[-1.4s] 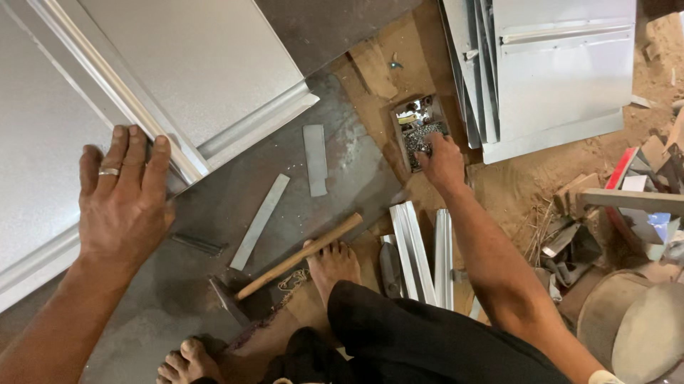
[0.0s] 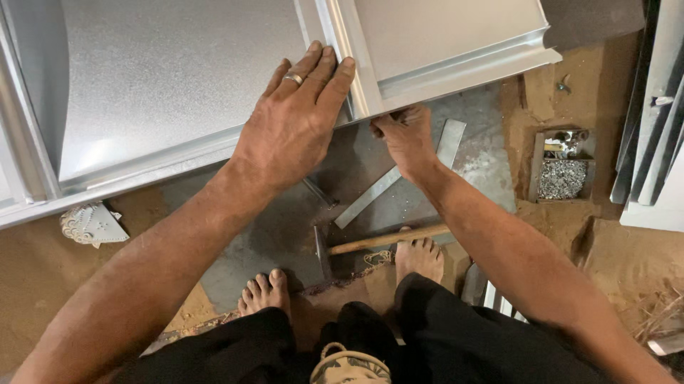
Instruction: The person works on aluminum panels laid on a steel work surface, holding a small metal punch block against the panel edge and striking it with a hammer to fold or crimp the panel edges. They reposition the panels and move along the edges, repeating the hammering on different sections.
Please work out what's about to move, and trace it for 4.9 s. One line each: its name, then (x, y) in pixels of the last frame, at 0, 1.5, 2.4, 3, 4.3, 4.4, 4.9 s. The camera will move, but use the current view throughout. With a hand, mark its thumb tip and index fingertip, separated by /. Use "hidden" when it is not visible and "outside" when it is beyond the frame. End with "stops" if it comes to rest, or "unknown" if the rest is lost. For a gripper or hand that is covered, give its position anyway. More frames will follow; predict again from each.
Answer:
large aluminum panel: (246, 80) (233, 100) (234, 96) (228, 92) (221, 79) (224, 83) (233, 91)
wooden-handled hammer: (369, 243) (446, 108) (426, 108) (410, 114) (435, 190) (406, 226) (394, 251)
left hand: (326, 99)/(345, 62) (340, 127)/(347, 100) (342, 125)/(347, 100) (341, 126)/(346, 104) (338, 122)/(345, 95) (336, 120)/(345, 93) (320, 208)/(330, 196)
right hand: (365, 94)/(364, 100) (467, 174)/(479, 178) (444, 162)/(459, 170) (439, 170)/(450, 197) (456, 232)/(455, 238) (434, 267)/(446, 283) (428, 248)/(426, 261)

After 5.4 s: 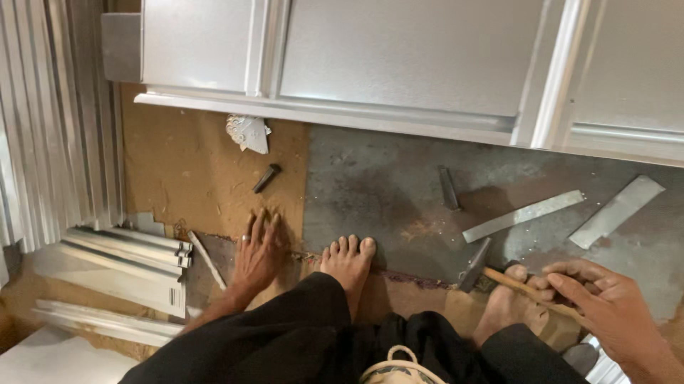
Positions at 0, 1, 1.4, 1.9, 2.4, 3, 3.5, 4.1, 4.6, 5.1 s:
large aluminum panel: (406, 64) (401, 53) (440, 32) (404, 51) (392, 23) stops
wooden-handled hammer: (511, 283) (520, 283) (520, 283) (520, 283) (529, 286) (610, 132) outside hidden (645, 137) outside
stubby steel punch: (266, 178) (438, 133) (421, 93) (437, 139) (576, 14) (564, 19) (542, 89) (550, 85) (553, 94) (509, 44)
left hand: (287, 245)/(275, 212) (427, 110)/(428, 111) (415, 90)/(412, 85) (423, 120)/(429, 122) (564, 30)/(574, 14) (554, 30)/(561, 19) (526, 111)/(528, 91) (539, 104)/(537, 80) (546, 108)/(550, 82) (514, 60)/(521, 38)
right hand: (556, 278)/(546, 275) (529, 190)/(527, 182) (532, 102)/(528, 103) (530, 217)/(531, 216) (536, 310)/(552, 301) (597, 190)/(621, 171) outside outside (648, 228)/(656, 226) outside

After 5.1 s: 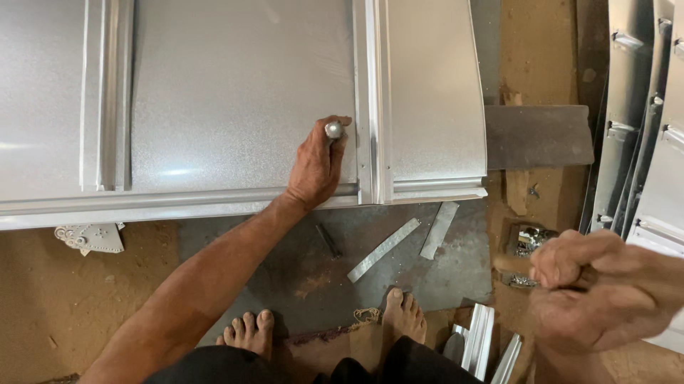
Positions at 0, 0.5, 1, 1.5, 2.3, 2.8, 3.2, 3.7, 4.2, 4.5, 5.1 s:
large aluminum panel: (235, 107) (235, 107) (248, 69) (272, 112) (272, 112) (272, 112) (272, 112) (272, 112) (272, 112) (272, 112) (281, 148)
wooden-handled hammer: (577, 275) (371, 291) (377, 295) (382, 300) stops
stubby steel punch: (333, 131) (308, 152) (339, 192) hidden hidden (291, 167) (292, 168) hidden hidden hidden hidden
long flat metal strip: (384, 250) (384, 250) hidden hidden (478, 127) (369, 164) (362, 163) (412, 255) stops
aluminum rib channel: (109, 96) (109, 96) (109, 96) (186, 30) (284, 106) (307, 120) (308, 126) (313, 99) (309, 69) (310, 69) (311, 131)
left hand: (342, 138)/(342, 122) (322, 167)/(310, 161) (353, 204)/(335, 187) (229, 100)/(181, 82) (294, 141)/(260, 115) (309, 199)/(321, 143) (312, 202)/(321, 143) (320, 196)/(318, 142) (316, 184)/(317, 134) (319, 189)/(320, 139) (284, 180)/(316, 150)
right hand: (579, 266)/(540, 261) (395, 309)/(396, 308) unknown

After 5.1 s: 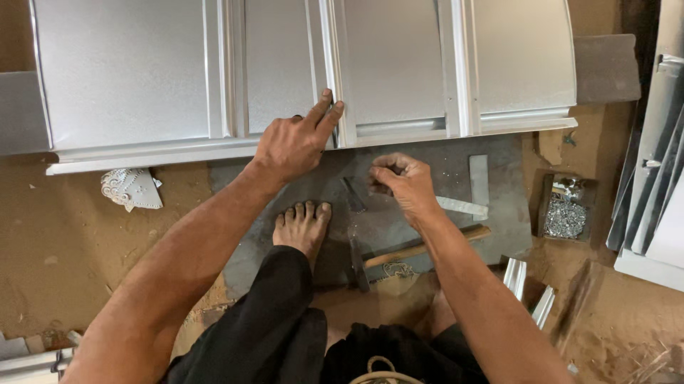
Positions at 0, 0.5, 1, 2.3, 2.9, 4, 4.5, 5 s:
large aluminum panel: (305, 75) (318, 68) (308, 90) (282, 79) (283, 76) (275, 44) (389, 11) (407, 9)
wooden-handled hammer: (408, 253) (408, 253) (401, 256) (393, 120) (388, 122) (650, 180) (395, 254) (389, 265)
aluminum rib channel: (332, 73) (344, 74) (332, 90) (327, 76) (326, 70) (323, 39) outside (331, 60)
left hand: (307, 135)/(337, 102) (315, 102)/(348, 61) (316, 141)/(345, 107) (320, 136)/(343, 105) (322, 135)/(341, 106) (319, 136)/(340, 108) (316, 140)/(329, 112) (296, 143)/(305, 120)
right hand: (374, 169)/(372, 165) (355, 109)/(357, 113) (422, 253)/(420, 241) (418, 167)/(436, 175) (414, 161)/(432, 171) (560, 171)/(542, 164) (415, 263)/(431, 273) (374, 239)/(364, 237)

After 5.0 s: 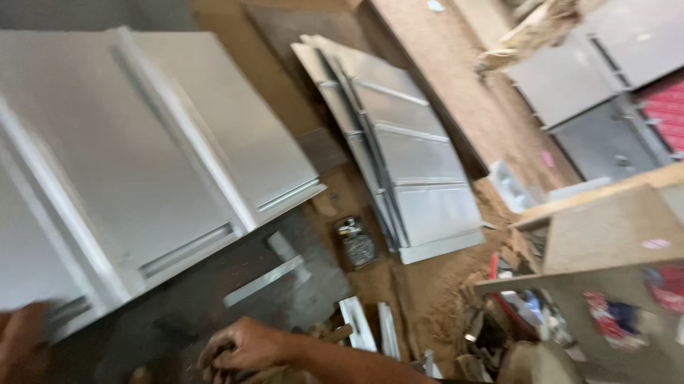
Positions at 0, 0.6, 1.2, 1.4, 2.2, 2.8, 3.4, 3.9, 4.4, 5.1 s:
large aluminum panel: (128, 165) outside outside (17, 259) outside stops
wooden-handled hammer: (321, 339) (321, 339) (321, 339) (242, 379) (142, 277) (108, 281) (122, 208) (124, 274) (114, 301) (208, 367)
stubby steel punch: hidden hidden (63, 334) (65, 301) (69, 193) (69, 196) (68, 246) (99, 268) (26, 258) hidden
aluminum rib channel: (53, 197) (53, 197) (53, 197) (53, 197) (46, 189) (61, 210) (58, 231) stops
left hand: (60, 317)/(64, 287) (9, 321)/(22, 320) (23, 327)/(40, 321) (39, 335)/(49, 331) (100, 198)/(58, 181) (101, 197)/(58, 186) (88, 249)/(82, 240) (110, 261)/(95, 253) (52, 262)/(47, 259) outside/(139, 373)
right hand: (211, 365)/(200, 370) (149, 301)/(147, 299) (155, 292)/(167, 302) (262, 360)/(267, 346) (209, 293)/(202, 267) (191, 288)/(181, 264) (215, 237)/(219, 211) (217, 281)/(230, 278) (187, 305)/(210, 296) (278, 285)/(278, 270)

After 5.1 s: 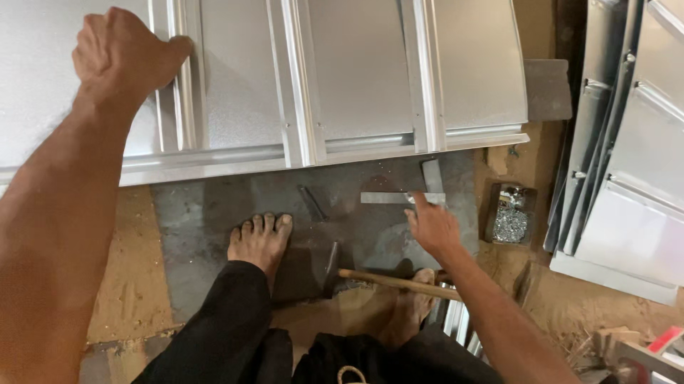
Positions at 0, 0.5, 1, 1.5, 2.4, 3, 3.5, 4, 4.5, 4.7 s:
large aluminum panel: (262, 80) (268, 83) (349, 74) (364, 67) (364, 67) (371, 68) (341, 89) (346, 89) (357, 86) (358, 79)
wooden-handled hammer: (385, 281) (385, 281) (385, 281) (385, 281) (385, 281) (385, 281) (385, 281) (385, 281) (365, 263) (341, 220)
long flat metal strip: (398, 198) (374, 204) (407, 38) (321, 121) (323, 190) stops
aluminum rib channel: (180, 77) (172, 93) (307, 77) (275, 87) (275, 63) (277, 72) (291, 87) (281, 92) (282, 93) (280, 85)
left hand: (268, 256)/(278, 219) (175, 193)/(189, 139) (326, 166)/(321, 122) (297, 169)/(296, 109) (262, 148)/(293, 112) (261, 145)/(289, 115) (271, 121)/(297, 78) (266, 139)/(294, 106) (269, 148)/(293, 117) (274, 147)/(292, 120)
right hand: (408, 214)/(414, 199) (401, 214)/(403, 203) (420, 71)/(423, 82) (378, 120)/(378, 114) (397, 205)/(382, 198) (337, 208)/(334, 207) (315, 146)/(319, 145) (336, 164)/(342, 180) (389, 276)/(402, 266) (377, 242)/(388, 242)

